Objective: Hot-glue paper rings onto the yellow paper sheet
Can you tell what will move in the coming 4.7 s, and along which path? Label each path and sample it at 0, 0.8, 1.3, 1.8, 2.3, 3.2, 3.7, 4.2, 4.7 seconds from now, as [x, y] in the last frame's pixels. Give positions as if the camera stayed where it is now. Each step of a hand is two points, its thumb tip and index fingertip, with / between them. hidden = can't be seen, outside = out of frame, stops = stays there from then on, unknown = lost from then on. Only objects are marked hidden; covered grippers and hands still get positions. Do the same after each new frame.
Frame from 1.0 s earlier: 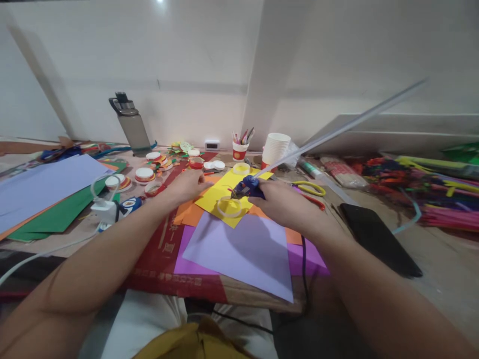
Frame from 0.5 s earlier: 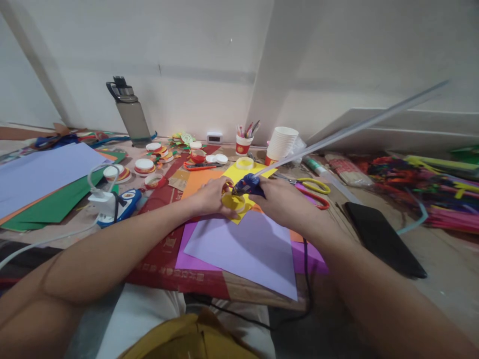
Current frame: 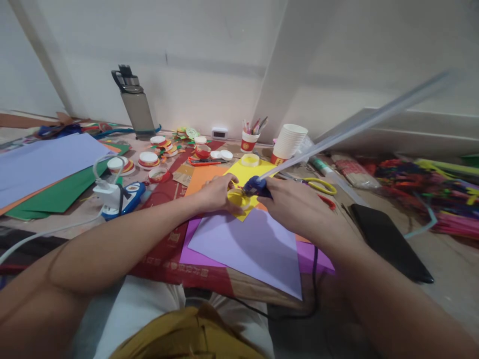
blue hot glue gun: [256, 186] [257, 185] [251, 185] [247, 186] [255, 185] [258, 189] [257, 181] [265, 173] [265, 183]
right hand: [260, 194]/[264, 194] [260, 192]/[263, 193] [255, 193]/[257, 194] [250, 194]/[251, 193] [259, 193]/[261, 193] [260, 199]/[262, 197] [258, 189]/[261, 190] [264, 183]/[266, 185] [262, 189]/[264, 192]

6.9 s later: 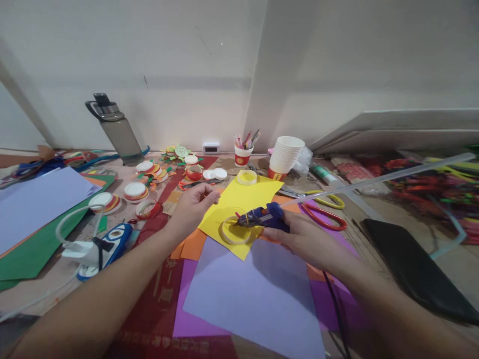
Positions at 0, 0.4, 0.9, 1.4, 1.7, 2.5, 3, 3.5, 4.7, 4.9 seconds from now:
blue hot glue gun: [265, 216] [264, 217] [265, 217] [263, 217] [264, 216] [264, 217] [265, 218] [267, 216] [275, 210] [275, 210]
red and white paper ring: [195, 173] [195, 173] [195, 173] [195, 173] [195, 173] [193, 169] [201, 158] [208, 181] [227, 206] [228, 206]
left hand: [220, 191]/[216, 200] [209, 196]/[210, 200] [212, 214]/[207, 210] [212, 222]/[208, 213] [205, 200]/[200, 202] [191, 176]/[191, 175] [203, 165]/[202, 171] [219, 188]/[212, 187] [224, 212]/[226, 191] [227, 212]/[227, 192]
right hand: [261, 227]/[258, 220] [261, 227]/[258, 221] [262, 226]/[261, 223] [259, 227]/[259, 223] [261, 227]/[261, 223] [261, 228]/[257, 220] [262, 228]/[261, 226] [264, 227]/[264, 226] [271, 224]/[274, 220] [273, 223]/[274, 220]

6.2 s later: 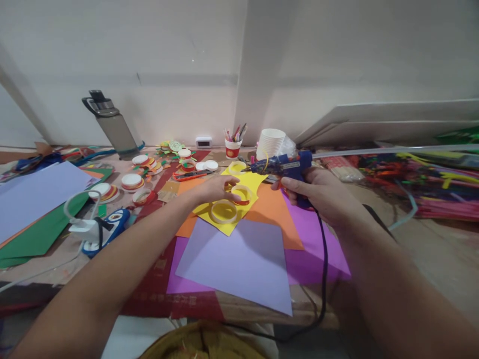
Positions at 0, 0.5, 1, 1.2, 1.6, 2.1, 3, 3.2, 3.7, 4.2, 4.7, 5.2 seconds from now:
blue hot glue gun: [289, 166] [283, 169] [278, 172] [277, 169] [277, 168] [277, 172] [268, 175] [268, 175] [273, 172] [272, 173] [277, 171] [271, 175]
yellow paper sheet: [231, 197] [230, 199] [229, 199] [229, 190] [224, 187] [226, 198] stops
red and white paper ring: [239, 194] [241, 197] [241, 199] [241, 196] [238, 194] [231, 209] [228, 205] stops
white paper ring: [224, 211] [224, 211] [223, 214] [222, 210] [207, 200] [198, 210] hidden hidden [199, 212] stops
left hand: [240, 197]/[238, 183] [223, 192]/[211, 190] [223, 197]/[214, 190] [222, 186]/[219, 183] [219, 180]/[219, 178] [218, 178]/[214, 179] [231, 214]/[229, 200] [230, 214]/[229, 198] [228, 195]/[224, 185] [219, 179]/[219, 186] [216, 175]/[215, 181] [215, 175]/[215, 182]
right hand: [278, 178]/[278, 182] [274, 180]/[273, 188] [269, 183]/[270, 187] [271, 184]/[270, 184] [271, 182]/[271, 184] [269, 184]/[268, 186] [263, 187]/[262, 192] [261, 187]/[261, 192] [261, 184]/[262, 186] [261, 184]/[263, 187] [264, 181]/[265, 184] [259, 185]/[261, 186]

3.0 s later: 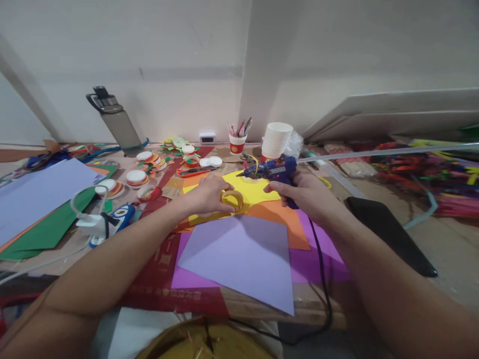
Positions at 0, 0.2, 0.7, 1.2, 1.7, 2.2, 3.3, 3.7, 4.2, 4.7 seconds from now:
blue hot glue gun: [275, 170] [274, 170] [280, 167] [279, 167] [284, 166] [277, 170] stops
left hand: [236, 210]/[233, 196] [234, 210]/[233, 194] [233, 191]/[228, 181] [224, 174]/[224, 182] [220, 170]/[219, 177] [220, 170]/[219, 177] [216, 170]/[217, 179] [214, 168]/[215, 177] [217, 173]/[217, 179] [239, 211]/[229, 188]

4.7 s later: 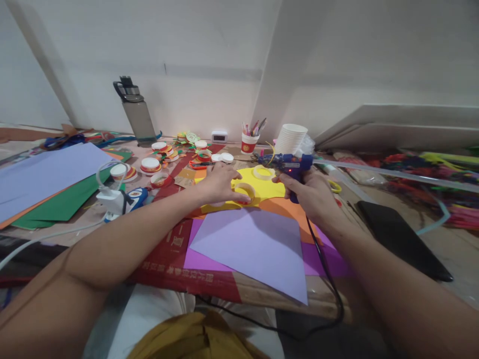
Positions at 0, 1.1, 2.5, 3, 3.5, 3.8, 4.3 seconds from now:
blue hot glue gun: [292, 164] [290, 164] [300, 159] [296, 161] [277, 175] [284, 169] [284, 172]
left hand: [251, 202]/[240, 181] [251, 197]/[241, 179] [248, 200]/[239, 183] [248, 201]/[239, 184] [247, 203]/[241, 184] [241, 158]/[237, 173] [247, 182]/[243, 169]
right hand: [278, 173]/[277, 177] [278, 174]/[276, 179] [286, 169]/[283, 173] [283, 172]/[282, 175] [275, 186]/[279, 188] [277, 182]/[281, 184] [277, 183]/[284, 186]

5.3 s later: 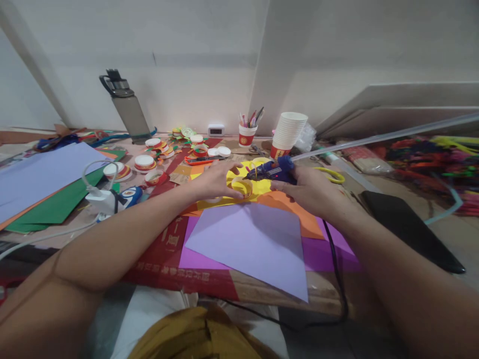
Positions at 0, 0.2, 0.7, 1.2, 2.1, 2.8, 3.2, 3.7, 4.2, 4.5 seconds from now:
blue hot glue gun: [272, 172] [272, 172] [270, 174] [269, 176] [268, 178] [264, 181] [261, 183] [258, 184] stops
right hand: [270, 183]/[279, 185] [270, 182]/[278, 185] [270, 183]/[274, 187] [269, 184]/[269, 185] [265, 186]/[265, 187] [261, 188]/[260, 188] [258, 189]/[255, 187] [257, 191]/[256, 191] stops

